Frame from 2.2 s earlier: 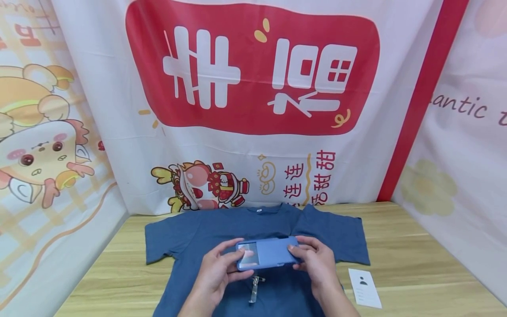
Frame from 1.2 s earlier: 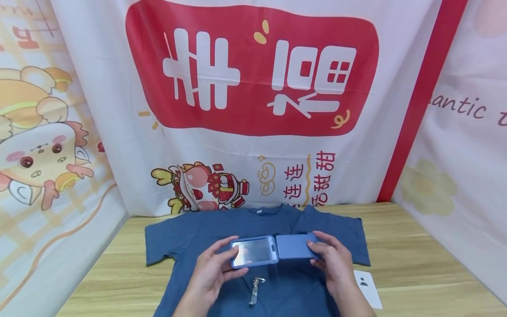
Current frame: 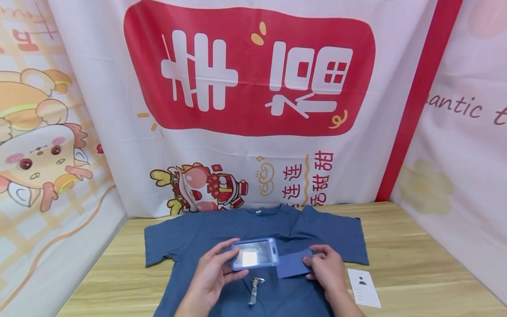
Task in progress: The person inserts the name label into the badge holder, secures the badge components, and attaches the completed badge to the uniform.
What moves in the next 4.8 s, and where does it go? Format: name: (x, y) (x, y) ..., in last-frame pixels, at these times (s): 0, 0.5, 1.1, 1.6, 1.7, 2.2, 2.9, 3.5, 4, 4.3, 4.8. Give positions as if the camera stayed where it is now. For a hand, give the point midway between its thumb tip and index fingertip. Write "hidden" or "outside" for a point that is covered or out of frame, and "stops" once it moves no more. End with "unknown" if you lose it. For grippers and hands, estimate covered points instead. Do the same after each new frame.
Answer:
right hand: (304, 253) (303, 255) (303, 257) (303, 257) (303, 257) (309, 256) (356, 262) (358, 283) (361, 284) (361, 282) (358, 278)

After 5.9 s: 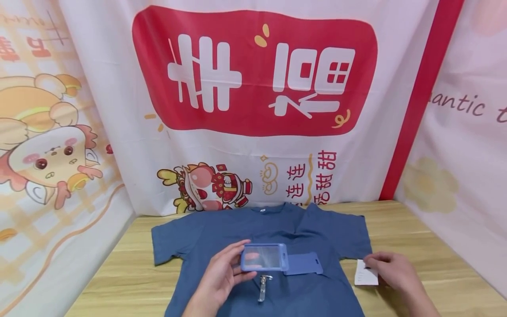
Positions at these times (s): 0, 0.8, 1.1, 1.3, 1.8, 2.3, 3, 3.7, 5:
white name label card: (367, 273) (348, 252) (329, 256) (314, 259) (307, 246) (269, 259) (271, 259) (269, 258) (267, 262)
left hand: (242, 241) (245, 243) (245, 243) (246, 243) (244, 243) (246, 243) (246, 244) (245, 245) (248, 251)
right hand: (361, 258) (350, 253) (331, 257) (315, 257) (306, 241) (278, 249) (276, 250) (275, 251) (274, 254)

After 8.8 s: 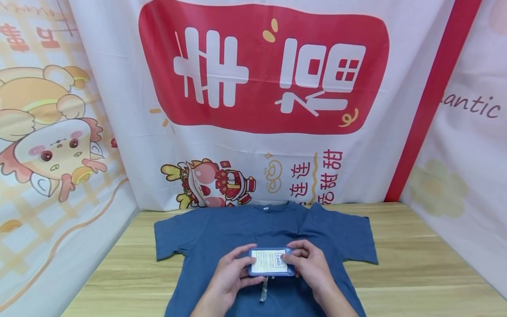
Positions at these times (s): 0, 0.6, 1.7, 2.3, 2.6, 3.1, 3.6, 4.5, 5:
right hand: (281, 249) (282, 250) (308, 261) (309, 261) (309, 260) (308, 259) (309, 259) (308, 256) (313, 248)

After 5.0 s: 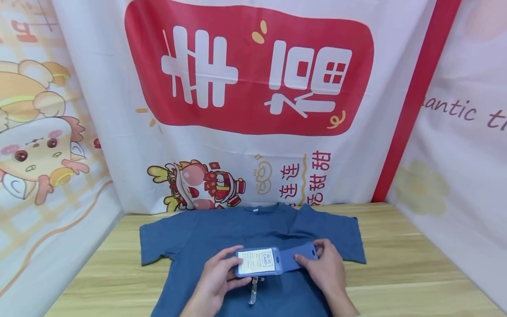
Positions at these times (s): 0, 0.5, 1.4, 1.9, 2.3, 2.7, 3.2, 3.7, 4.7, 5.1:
blue badge holder back cover: (298, 257) (292, 256) (296, 244) (284, 252) (280, 258) (283, 257) stops
right hand: (303, 249) (301, 243) (307, 237) (296, 242) (289, 246) stops

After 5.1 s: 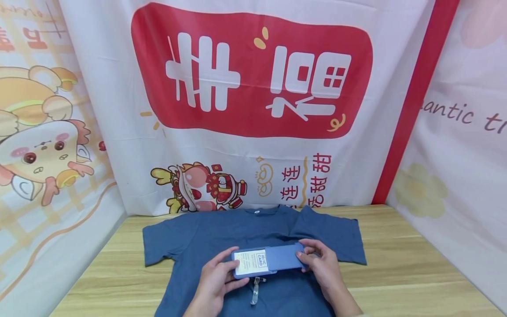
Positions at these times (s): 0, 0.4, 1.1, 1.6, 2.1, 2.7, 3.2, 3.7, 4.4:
blue badge holder frame with clear window: (254, 262) (255, 263) (258, 263) (263, 266) stops
blue badge holder back cover: (286, 257) (286, 258) (285, 259) (277, 265) (276, 265) (273, 261) stops
left hand: (233, 253) (235, 253) (237, 252) (244, 255) stops
right hand: (294, 245) (295, 246) (293, 248) (286, 254) stops

